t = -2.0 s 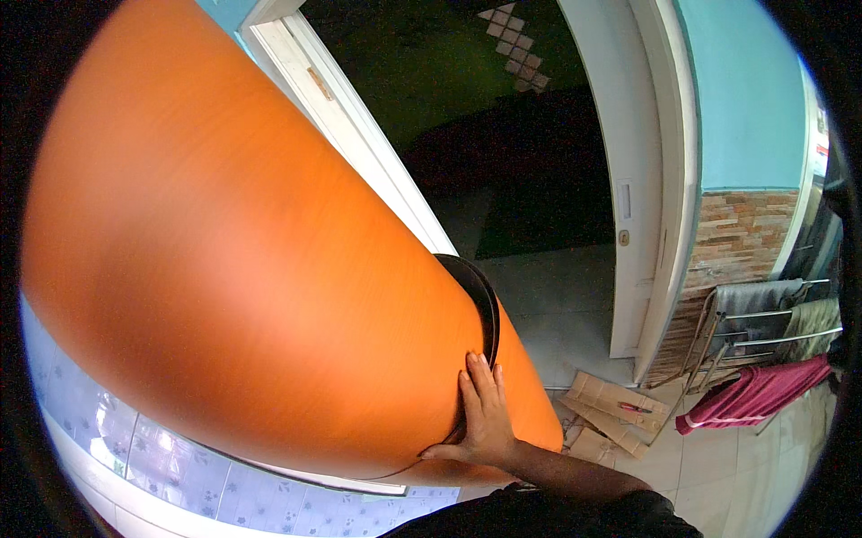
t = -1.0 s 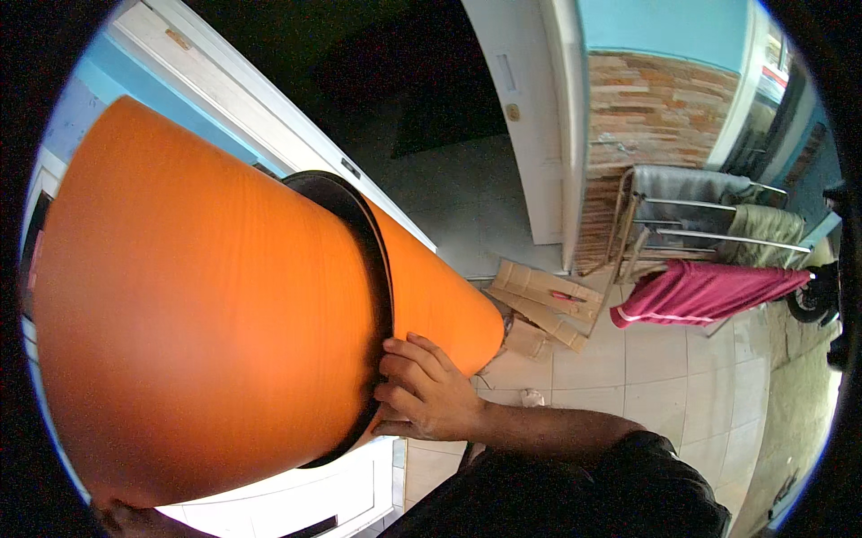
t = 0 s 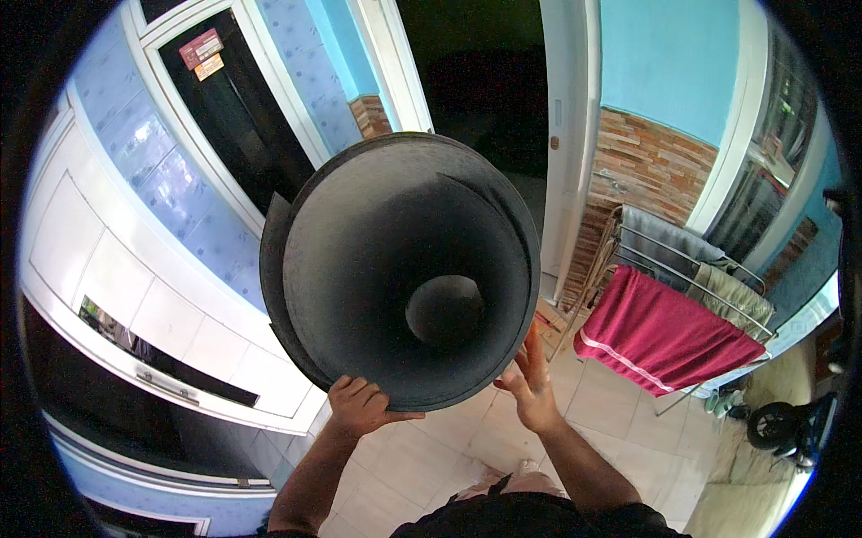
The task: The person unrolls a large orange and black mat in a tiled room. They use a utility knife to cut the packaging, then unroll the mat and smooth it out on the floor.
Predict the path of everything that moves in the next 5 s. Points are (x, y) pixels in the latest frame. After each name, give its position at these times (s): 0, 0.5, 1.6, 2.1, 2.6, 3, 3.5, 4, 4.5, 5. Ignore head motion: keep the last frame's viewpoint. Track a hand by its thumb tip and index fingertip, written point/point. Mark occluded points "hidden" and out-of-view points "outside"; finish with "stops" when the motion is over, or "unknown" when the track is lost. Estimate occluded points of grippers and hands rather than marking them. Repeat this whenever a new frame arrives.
orange wood-grain sheet with black backing: (275, 269) (418, 178) (441, 415) (432, 449) (419, 476) (431, 447) (400, 449) (384, 455) (402, 465) (418, 469)
orange wood-grain sheet with black backing: (404, 269) (431, 325) (426, 524) hidden hidden hidden hidden hidden hidden hidden
left hand: (419, 418)/(372, 413) (427, 445)/(399, 437) (363, 525)/(358, 521) (338, 523)/(352, 517) (336, 521)/(351, 516) (342, 532)/(362, 527) (343, 525)/(349, 522) (319, 527)/(323, 524) outside (359, 517)/(345, 508)
right hand: (496, 373)/(532, 321) (533, 387)/(539, 361) outside outside outside outside (427, 531)/(436, 513) (391, 525)/(405, 519) (397, 509)/(412, 493) outside/(442, 527)

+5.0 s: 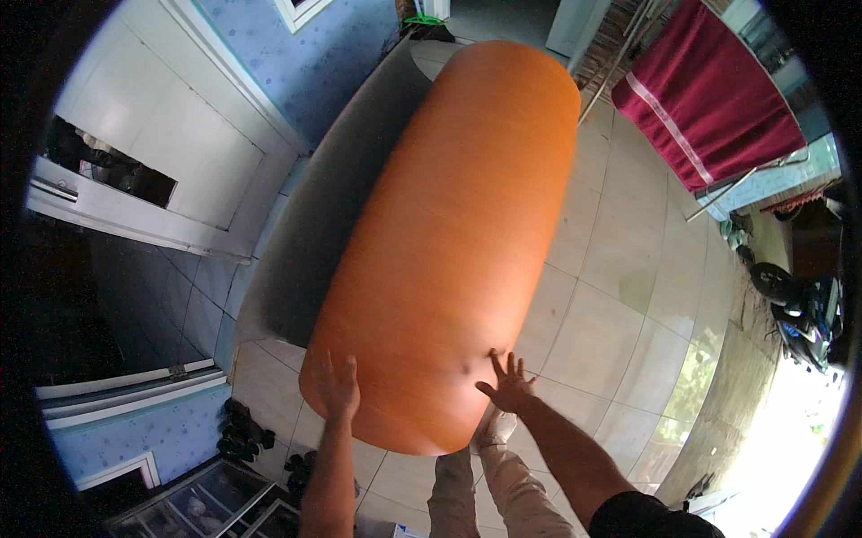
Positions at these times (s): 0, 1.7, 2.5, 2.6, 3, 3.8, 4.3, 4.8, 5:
orange wood-grain sheet with black backing: (444, 242) (546, 277) (589, 302) (602, 309) (620, 322) (630, 333) (632, 334) (630, 326) (648, 330)
orange wood-grain sheet with black backing: hidden (400, 240) (472, 267) (486, 276) (493, 275) (531, 287) (564, 282) (582, 278) (606, 285)
left hand: (354, 362)/(324, 353) (501, 458)/(488, 433) (590, 450)/(578, 426) (599, 446)/(590, 422) (603, 426)/(582, 408) (590, 395)/(575, 390) (595, 338)/(576, 339) (608, 317)/(593, 320) (644, 321)/(625, 311)
right hand: (471, 385)/(491, 352) (553, 429)/(574, 419) (590, 444)/(607, 438) (597, 444)/(616, 438) (627, 446)/(632, 447) (604, 454)/(637, 444) (610, 457)/(632, 456) (628, 463)/(623, 469) (636, 460)/(623, 466)

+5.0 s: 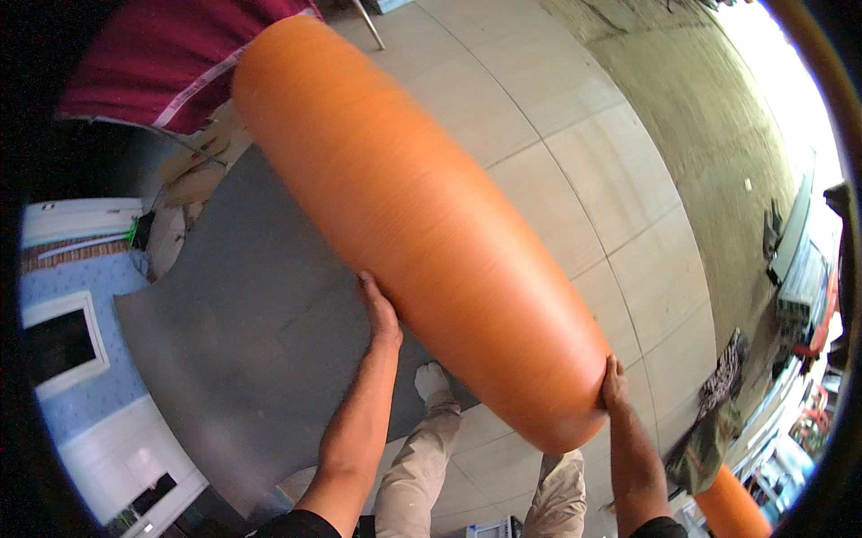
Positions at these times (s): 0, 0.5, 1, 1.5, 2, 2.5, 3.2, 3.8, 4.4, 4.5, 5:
orange wood-grain sheet with black backing: (424, 235) (498, 242) (517, 285) (554, 298) (640, 282) (705, 201) (696, 170) (693, 164) (699, 171) (702, 174) (709, 192)
orange wood-grain sheet with black backing: (269, 323) (320, 343) (346, 378) (338, 373) (438, 303) (475, 253) (455, 273) (455, 261) (462, 267) (463, 259) (501, 255)
left hand: (363, 273)/(366, 265) (442, 287)/(403, 289) (413, 312)/(391, 304) (502, 373)/(456, 349) (586, 355)/(598, 332) (566, 433)/(553, 426) (535, 473)/(530, 470) (519, 492)/(519, 492) (523, 490)/(521, 489) stops
right hand: (610, 355)/(610, 359) (619, 340)/(601, 349) (604, 367)/(589, 367) (621, 404)/(606, 406) (669, 372)/(644, 371) (733, 359)/(709, 358) (700, 312)/(717, 298) (719, 319)/(720, 309) (711, 325)/(729, 297) stops

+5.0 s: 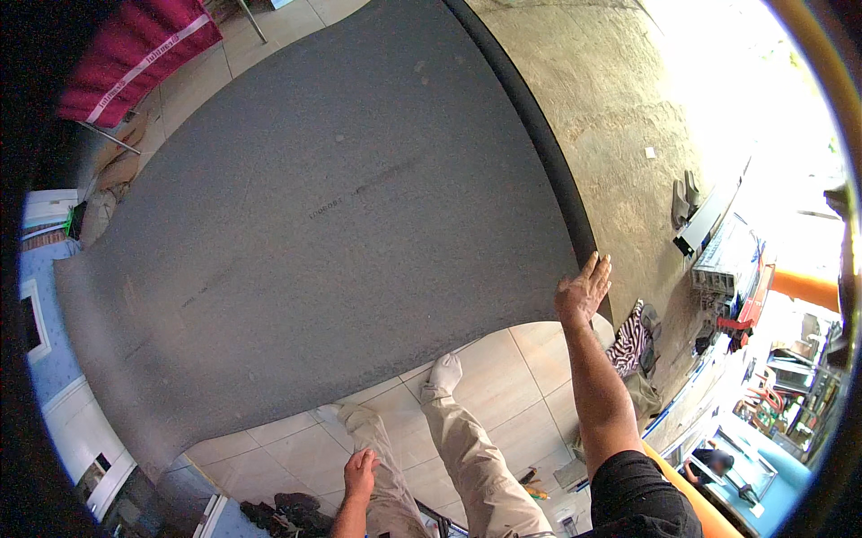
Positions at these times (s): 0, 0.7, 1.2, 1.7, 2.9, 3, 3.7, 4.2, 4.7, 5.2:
orange wood-grain sheet with black backing: (545, 134) (550, 143) (550, 147) (546, 153) (466, 150) stops
orange wood-grain sheet with black backing: (323, 215) (326, 220) (328, 222) (338, 229) (291, 246) (285, 242) (290, 235) (285, 254) (299, 268) (233, 285)
left hand: (368, 452)/(370, 450) (372, 452)/(373, 451) (372, 448)/(372, 448) (368, 440)/(369, 439) (407, 380)/(401, 365) (414, 362)/(405, 343) (267, 335)/(267, 335) (271, 333)/(289, 324) (291, 314)/(311, 315) (242, 366)/(264, 357)
right hand: (569, 280)/(598, 255) (567, 271)/(600, 253) (590, 258)/(601, 258) (588, 269)/(592, 245) (510, 312)/(518, 267) (495, 325)/(504, 280) (481, 289)/(513, 258) (372, 321)/(388, 312) (335, 368)/(363, 317) (279, 373)/(311, 338)

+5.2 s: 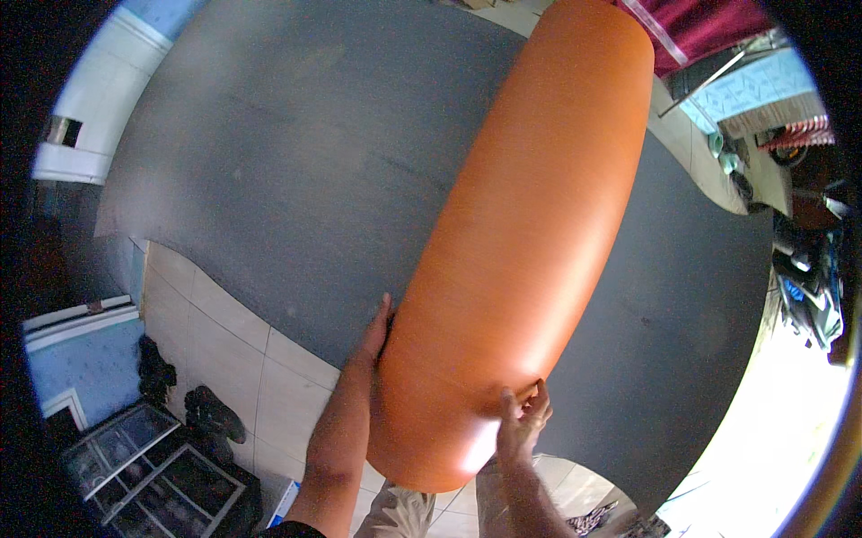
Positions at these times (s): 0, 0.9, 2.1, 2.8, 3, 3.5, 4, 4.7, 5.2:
orange wood-grain sheet with black backing: (512, 249) (345, 175) (235, 109) (226, 114) (232, 113) (192, 96) (153, 28) hidden hidden
left hand: (391, 298)/(412, 313) (257, 362)/(262, 375) (189, 335)/(196, 354) (135, 276)/(148, 286) (143, 275)/(152, 292) (96, 255)/(106, 274) unknown
right hand: (500, 388)/(540, 381) (378, 281)/(419, 248) (199, 136)/(217, 109) (223, 130)/(261, 124) (221, 120)/(258, 114) (225, 112)/(229, 141) (181, 91)/(172, 122) unknown

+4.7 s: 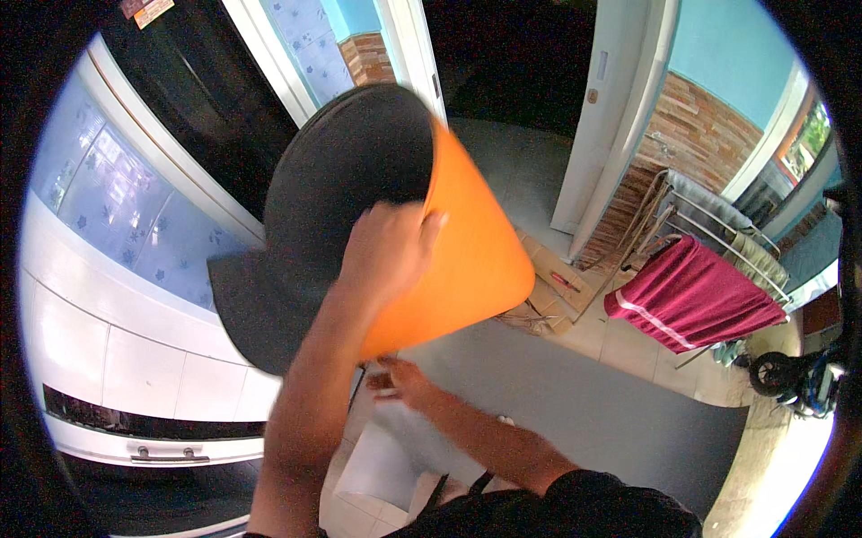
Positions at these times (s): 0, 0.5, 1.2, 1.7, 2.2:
orange wood-grain sheet with black backing: (397, 242) (433, 144) (476, 105) (463, 90) (417, 90)
left hand: (438, 216)/(418, 226) (550, 144)/(542, 146) (439, 140)/(421, 112) (437, 182)/(384, 153) (377, 164)/(338, 137)
right hand: (382, 352)/(374, 361) (571, 162)/(572, 88) (571, 132)/(575, 117) (570, 141)/(573, 125) (483, 117)/(487, 105)

